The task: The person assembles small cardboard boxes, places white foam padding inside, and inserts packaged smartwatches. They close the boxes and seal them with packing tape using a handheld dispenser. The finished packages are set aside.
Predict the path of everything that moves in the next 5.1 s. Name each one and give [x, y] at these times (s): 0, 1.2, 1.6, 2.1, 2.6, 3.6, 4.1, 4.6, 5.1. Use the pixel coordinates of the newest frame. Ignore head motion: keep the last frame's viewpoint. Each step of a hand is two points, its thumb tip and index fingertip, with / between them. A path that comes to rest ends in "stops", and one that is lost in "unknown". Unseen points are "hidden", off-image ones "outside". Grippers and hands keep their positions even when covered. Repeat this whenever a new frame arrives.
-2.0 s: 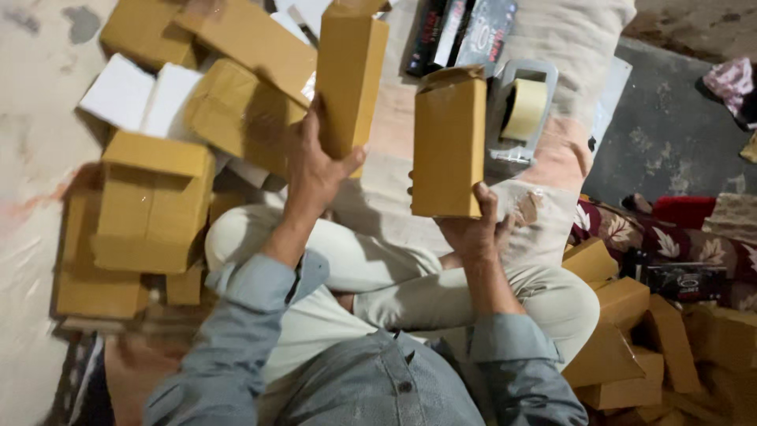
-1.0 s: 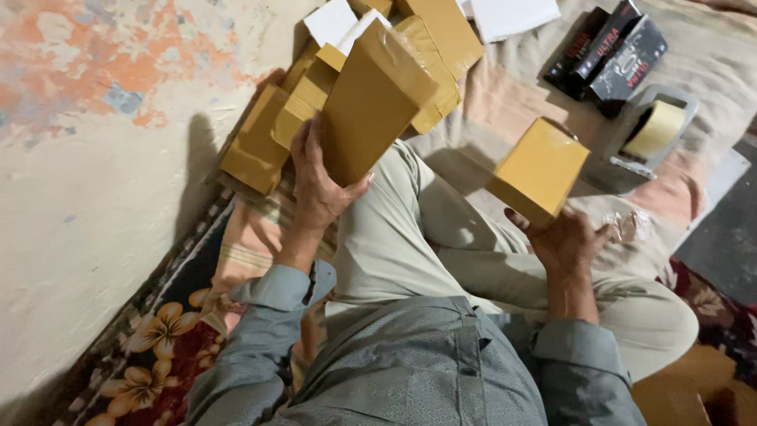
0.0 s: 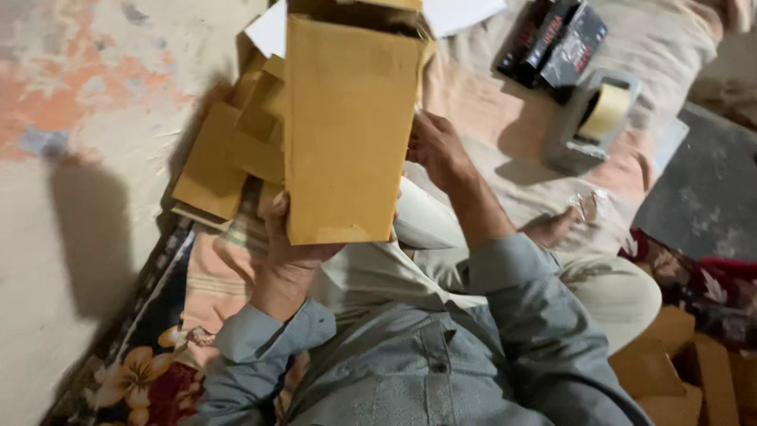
long brown cardboard box: [349, 130] [221, 68] stops
flat brown cardboard box: hidden [480, 187] [481, 189] [481, 187] [492, 186] outside outside stops
small cardboard carton with open flaps: outside outside outside outside outside outside [353, 18] [409, 58] [468, 98]
left hand: [281, 194]/[331, 173] [488, 172]/[476, 149] [474, 170]/[469, 139] [463, 173]/[468, 161] [484, 201]/[494, 137] outside unknown
right hand: [432, 115]/[408, 122] [498, 175]/[510, 160] [508, 163]/[500, 177] [514, 156]/[509, 167] [538, 157]/[523, 161] [464, 188]/[465, 190] [457, 193]/[462, 194] [459, 187]/[462, 189] [504, 165]/[489, 177]

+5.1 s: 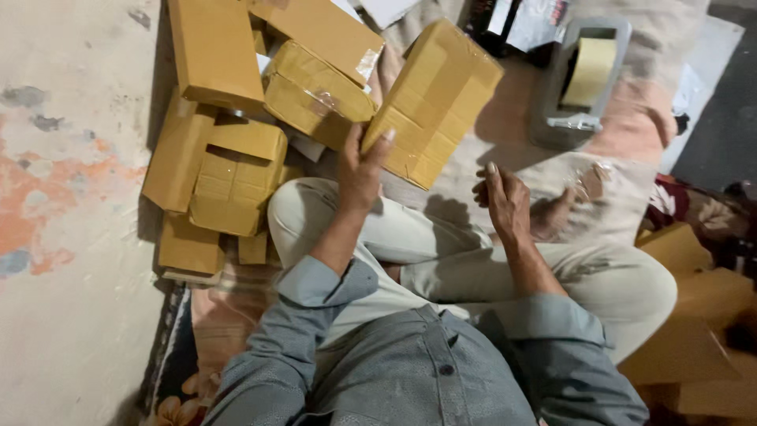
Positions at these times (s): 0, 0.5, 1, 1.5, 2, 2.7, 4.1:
small cardboard carton with open flaps: [433, 104] [429, 151] [440, 150] [431, 167] [442, 159] [441, 167] [208, 164]
left hand: [394, 135]/[382, 119] [413, 183]/[413, 146] [429, 203]/[430, 195] [430, 194]/[399, 158] [423, 175]/[406, 154] [419, 180]/[420, 147] [156, 130]/[168, 95]
right hand: [491, 167]/[481, 179] [493, 175]/[488, 176] [479, 179]/[489, 175] [456, 201]/[473, 175] [454, 206]/[468, 177] [447, 177]/[469, 148] [279, 198]/[281, 176]

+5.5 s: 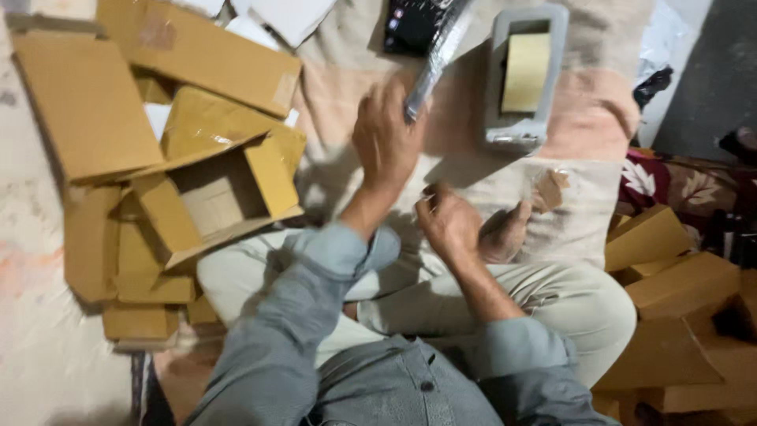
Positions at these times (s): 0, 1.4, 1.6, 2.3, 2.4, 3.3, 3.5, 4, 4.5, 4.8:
black smartwatch box (printed lid): [438, 59] [401, 174] [409, 174] [406, 153] [416, 156] [384, 145] stops
white tray with orange-strap smartwatch: hidden hidden hidden [441, 175] [444, 172] [419, 155] [426, 152] [422, 151] [417, 173] [424, 188]
left hand: [434, 109]/[406, 100] [406, 187]/[396, 187] [414, 190]/[397, 188] [418, 184]/[419, 178] [420, 185]/[423, 166] [372, 146]/[371, 131] [386, 155]/[362, 117] [376, 148]/[359, 117] [391, 154]/[353, 149] [412, 174]/[369, 154]
right hand: [423, 202]/[431, 197] [408, 198]/[415, 179] [420, 193]/[424, 166] [460, 179]/[457, 181] [462, 177]/[456, 177] [419, 189]/[421, 171] [418, 188]/[421, 173] [450, 174]/[452, 160] [433, 176]/[461, 170] [438, 175]/[474, 166]

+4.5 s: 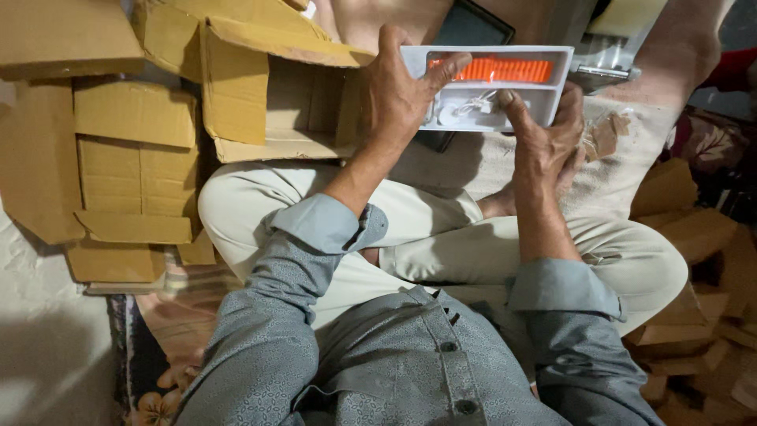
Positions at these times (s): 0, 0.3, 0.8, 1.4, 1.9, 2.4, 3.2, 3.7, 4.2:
black smartwatch box (printed lid): [470, 35] [470, 35] [470, 35] [470, 35] [470, 35] [470, 35] [490, 111] [506, 124] [577, 156]
white tray with orange-strap smartwatch: [487, 89] [489, 110] [486, 99] [493, 83] [498, 55] [553, 140] [522, 125] [505, 146] [527, 157]
left hand: [465, 60]/[408, 48] [482, 90]/[428, 57] [469, 99]/[423, 17] [408, 36]/[414, 60] [402, 33]/[419, 38] [450, 106]/[411, 36] [474, 186]/[455, 164] [466, 168]/[451, 151] [491, 220]/[518, 214]
right hand: [505, 95]/[537, 90] [510, 94]/[548, 86] [525, 95]/[540, 93] [591, 86]/[563, 72] [570, 82]/[559, 71] [610, 87]/[599, 46] [585, 111]/[588, 93] [532, 157]/[562, 130] [583, 163]/[569, 142]

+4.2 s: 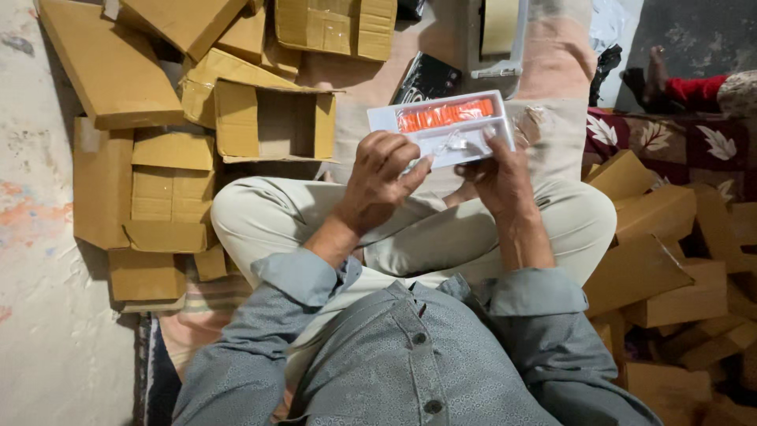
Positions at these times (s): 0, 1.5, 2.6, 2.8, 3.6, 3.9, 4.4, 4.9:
small cardboard carton with open flaps: [276, 122] [276, 122] [276, 122] [276, 122] [276, 122] [276, 122] [289, 104] [372, 94]
black smartwatch box (printed lid): [426, 83] [426, 83] [416, 69] [431, 67] [445, 108] [406, 107] [515, 49] [505, 54]
white tray with orange-strap smartwatch: [441, 130] [482, 82] [428, 103] [427, 120] hidden hidden hidden hidden
left hand: [424, 174]/[434, 158] [382, 44]/[377, 58] [390, 111]/[408, 48] [407, 118]/[417, 44] [432, 178]/[434, 91] [396, 104]/[378, 91] [265, 56]/[257, 55] [333, 88]/[329, 92]
right hand: [492, 134]/[481, 125] [510, 106]/[498, 111] [455, 102]/[444, 95] [453, 106]/[443, 101] [460, 126]/[453, 107] [429, 149]/[427, 130] [490, 111]/[485, 101] [492, 118]/[486, 100]

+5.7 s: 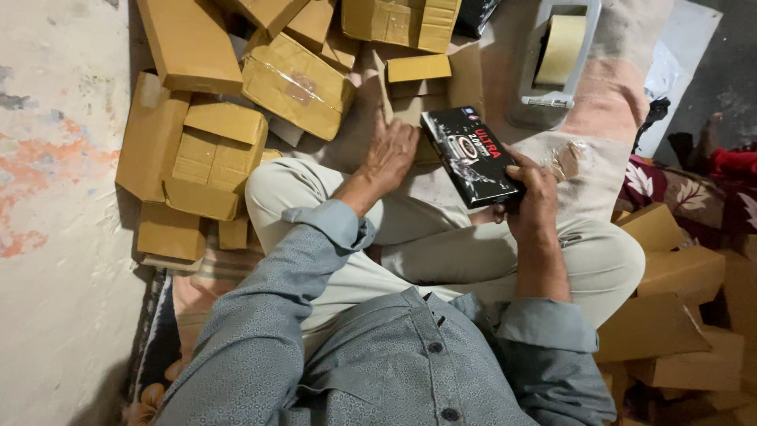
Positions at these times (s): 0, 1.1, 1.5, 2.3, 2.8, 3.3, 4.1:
small cardboard carton with open flaps: [423, 97] [455, 133] [461, 137] [461, 139] [459, 137] [457, 137] [462, 144]
black smartwatch box (printed lid): [471, 156] [456, 140] [459, 142] [460, 141] [457, 141] [453, 141] [382, 95]
left hand: [407, 149]/[415, 131] [425, 183]/[424, 181] [435, 183]/[432, 182] [435, 174]/[427, 174] [469, 149]/[427, 143] [465, 155]/[433, 149] [368, 118]/[369, 116]
right hand: [516, 171]/[497, 147] [460, 177]/[473, 174] [462, 189]/[465, 182] [473, 192]/[488, 188] [469, 190]/[478, 182] [463, 193]/[469, 180] [462, 189]/[472, 172]

